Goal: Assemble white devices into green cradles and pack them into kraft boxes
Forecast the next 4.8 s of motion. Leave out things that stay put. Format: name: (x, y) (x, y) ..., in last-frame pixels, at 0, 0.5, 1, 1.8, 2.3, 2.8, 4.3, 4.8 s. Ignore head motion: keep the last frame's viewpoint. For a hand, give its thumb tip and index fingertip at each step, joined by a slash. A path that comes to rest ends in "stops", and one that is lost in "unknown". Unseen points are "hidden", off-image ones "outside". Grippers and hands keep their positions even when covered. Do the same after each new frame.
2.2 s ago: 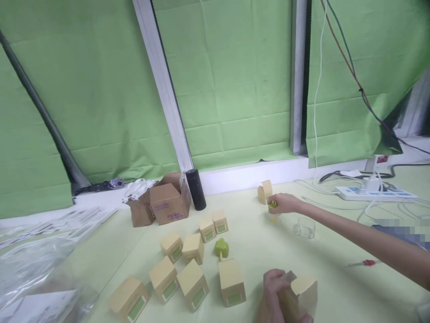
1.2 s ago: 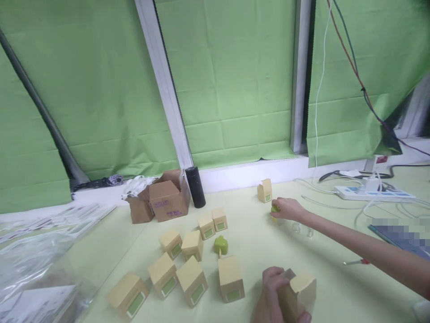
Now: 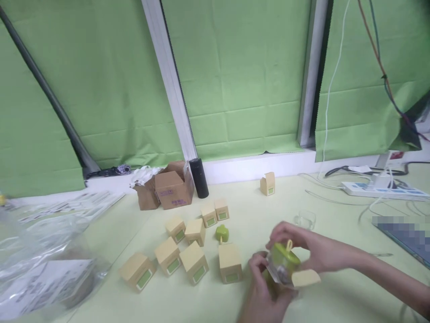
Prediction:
small kraft box with green label: (286, 282) (290, 276) (288, 275) (260, 218) (235, 211) stops
small kraft box with green label: (268, 185) (268, 185) (268, 185) (268, 185) (268, 185) (275, 276) (301, 285) (301, 286)
green lid with loop handle: (222, 233) (222, 233) (222, 233) (222, 233) (222, 233) (222, 233) (313, 208) (304, 214)
left hand: (290, 295)/(270, 266) (296, 302)/(287, 274) (297, 302)/(275, 261) unknown
right hand: (291, 270)/(272, 242) (310, 276)/(287, 256) (292, 265)/(280, 254) (265, 222)/(256, 207) (249, 183)/(247, 177) (298, 276)/(292, 285) (310, 213)/(310, 204) (304, 222)/(298, 211)

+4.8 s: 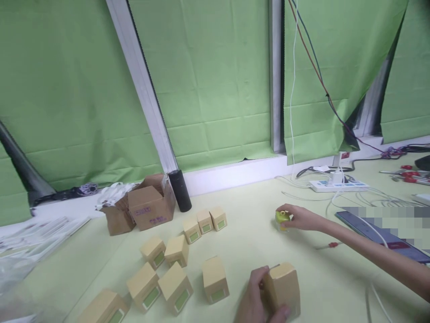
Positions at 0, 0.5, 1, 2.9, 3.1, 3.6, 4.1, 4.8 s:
small kraft box with green label: (284, 291) (288, 302) (283, 303) (240, 218) (233, 220) (267, 208) stops
small kraft box with green label: (104, 310) (104, 310) (104, 310) outside outside (156, 265) (188, 228) (205, 223)
small kraft box with green label: (144, 287) (144, 287) (144, 287) (144, 287) (144, 287) (144, 287) (144, 287) (137, 297)
small kraft box with green label: (154, 252) (154, 252) (154, 252) (154, 252) (154, 252) (179, 237) (201, 224) (217, 217)
small kraft box with green label: (177, 251) (177, 251) (177, 251) (177, 251) (177, 251) (177, 251) (177, 251) (190, 262)
small kraft box with green label: (205, 222) (205, 222) (205, 222) (205, 222) (205, 222) (200, 232) (226, 216) (241, 209)
green lid with loop handle: (283, 216) (280, 222) (281, 280) hidden hidden hidden hidden hidden
left hand: (283, 316)/(266, 271) (288, 320)/(265, 279) (277, 310)/(269, 266) (120, 299)/(103, 283) (116, 290)/(103, 281) unknown
right hand: (283, 225)/(277, 214) (276, 232)/(271, 216) (287, 295)/(269, 275) (234, 218)/(230, 210) (229, 220)/(221, 209) (203, 232)/(195, 221) (228, 219)/(221, 209) (182, 255)/(181, 248)

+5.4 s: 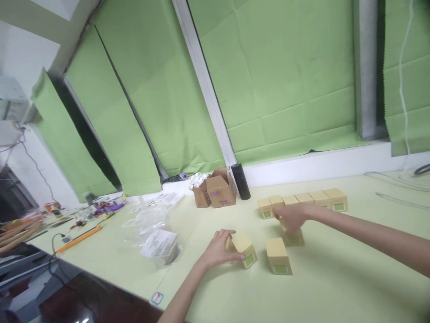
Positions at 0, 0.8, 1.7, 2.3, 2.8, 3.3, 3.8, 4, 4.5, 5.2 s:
small kraft box with green label: (321, 200) (321, 200) (321, 200) (322, 194) (332, 194) (331, 194) (333, 196) (334, 191) stops
small kraft box with green label: (337, 200) (337, 200) (354, 205) (343, 213) (353, 214) (346, 213) (348, 213) (348, 208) (345, 204) (345, 204)
small kraft box with green label: (265, 209) (265, 209) (265, 209) (265, 202) (273, 199) (276, 200) stops
small kraft box with green label: (288, 235) (305, 215) (304, 213) (301, 214) (311, 211) (309, 213) (309, 210) stops
small kraft box with green label: (245, 250) (275, 222) (274, 218) (273, 219) (281, 217) (280, 215) (281, 214) (282, 211) (283, 217) (306, 238)
small kraft box with green label: (278, 256) (289, 218) (288, 215) (286, 215) (295, 213) (293, 214) (294, 211) stops
small kraft box with green label: (277, 204) (277, 204) (277, 204) (279, 199) (286, 196) stops
small kraft box with green label: (296, 236) (320, 215) (321, 213) (320, 216) (331, 214) (327, 213) (328, 211) (327, 206) stops
small kraft box with green label: (291, 201) (291, 201) (291, 201) (296, 195) (300, 195) stops
small kraft box with green label: (306, 199) (306, 199) (306, 199) (305, 196) (314, 194) (317, 195) stops
left hand: (244, 260)/(237, 234) (297, 227)/(279, 201) (280, 200)/(265, 189) (294, 213)/(278, 194) (292, 197)/(277, 189) (271, 197)/(272, 197) (306, 217)/(292, 194) (298, 201)/(290, 193) (287, 227)/(283, 212) (303, 250)/(304, 229)
right hand: (280, 234)/(275, 223) (311, 219)/(301, 201) (366, 206)/(344, 198) (310, 215)/(295, 193) (317, 200)/(311, 184) (333, 183)/(325, 191) (320, 214)/(308, 193) (316, 209)/(309, 193) (316, 229)/(306, 214) (328, 247)/(324, 243)

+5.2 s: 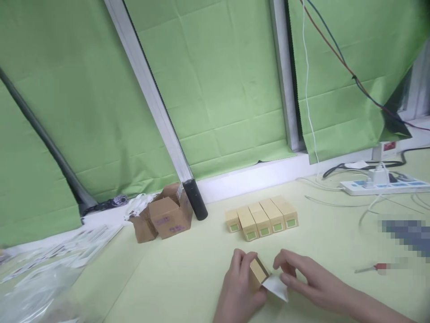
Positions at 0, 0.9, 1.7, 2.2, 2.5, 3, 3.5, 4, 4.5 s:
small kraft box with green label: (232, 221) (232, 221) (232, 225) (218, 259) (241, 264) (266, 280) (235, 254) (215, 251) (196, 255)
small kraft box with green label: (261, 273) (242, 253) (197, 276) (183, 281) (172, 285) stops
clear container with green lid: hidden (279, 266) (281, 276) stops
clear container with green lid: hidden hidden hidden hidden hidden hidden (281, 236) (292, 262) (292, 262)
left hand: (259, 288)/(259, 260) (237, 248)/(237, 248) (202, 259)/(190, 255) (228, 279)/(209, 245) (244, 279)/(236, 244) (244, 286)/(258, 279) (242, 260)/(223, 240) (216, 242)/(218, 237) (192, 242)/(202, 240)
right hand: (282, 281)/(277, 276) (283, 263)/(272, 257) (223, 221)/(222, 214) (230, 264)/(224, 248) (248, 272)/(246, 254) (273, 271)/(261, 272) (292, 233)/(297, 239) (237, 253)/(221, 252) (216, 258)/(209, 263)

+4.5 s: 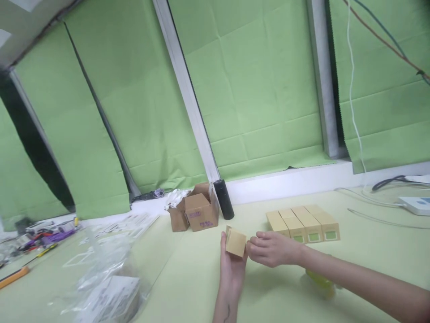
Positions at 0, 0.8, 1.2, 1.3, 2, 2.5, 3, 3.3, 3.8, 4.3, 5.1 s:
small kraft box with green label: (235, 242) (235, 257) (243, 252) stops
small kraft box with green label: (280, 230) (283, 235) (285, 256) (282, 249) (293, 265) (267, 249) (267, 244) (248, 238) (219, 255) (228, 253) (228, 253)
small kraft box with green label: (274, 216) (274, 216) (274, 216) (274, 216) (274, 216) (274, 216) (274, 216) (274, 216) (276, 223) (280, 248) (260, 239)
clear container with green lid: hidden hidden hidden hidden hidden (284, 242) (299, 276) stops
left hand: (229, 231)/(236, 232) (235, 257)/(230, 249) (283, 271)/(265, 233) (284, 270)/(271, 238) (277, 272)/(286, 254) (265, 264)/(260, 244) (262, 240)/(261, 240) (242, 233)/(247, 233) (218, 253)/(211, 241) (276, 268)/(270, 229) (265, 247)/(246, 236)
right hand: (252, 249)/(246, 253) (287, 236)/(277, 231) (290, 263)/(277, 236) (289, 268)/(281, 242) (294, 266)/(287, 259) (294, 248)/(294, 253) (281, 258)/(268, 245) (261, 250)/(250, 253) (267, 218)/(265, 211) (287, 260)/(277, 242) (305, 237)/(306, 243)

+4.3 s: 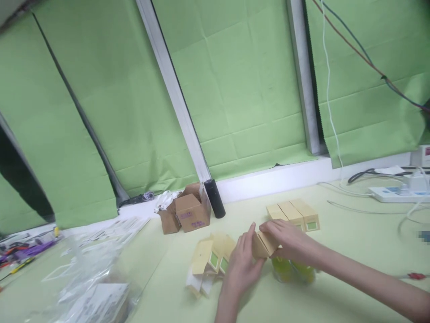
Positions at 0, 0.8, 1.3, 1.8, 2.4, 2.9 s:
small kraft box with green label: (280, 220) (280, 220) (280, 220) (282, 222) (279, 230) (279, 246)
small kraft box with green label: (265, 242) (247, 235) (241, 226) (203, 250) (219, 257) (219, 257)
clear container with green lid: hidden (283, 237) (285, 242) (287, 247) hidden hidden
left hand: (261, 261)/(255, 225) (251, 242)/(234, 233) (246, 232)/(248, 231) (207, 243)/(200, 233) (271, 250)/(263, 216) (266, 261)/(267, 234)
right hand: (272, 252)/(262, 237) (288, 230)/(289, 235) (268, 239)/(252, 241) (278, 220)/(275, 213) (288, 239)/(281, 225) (291, 243)/(274, 237)

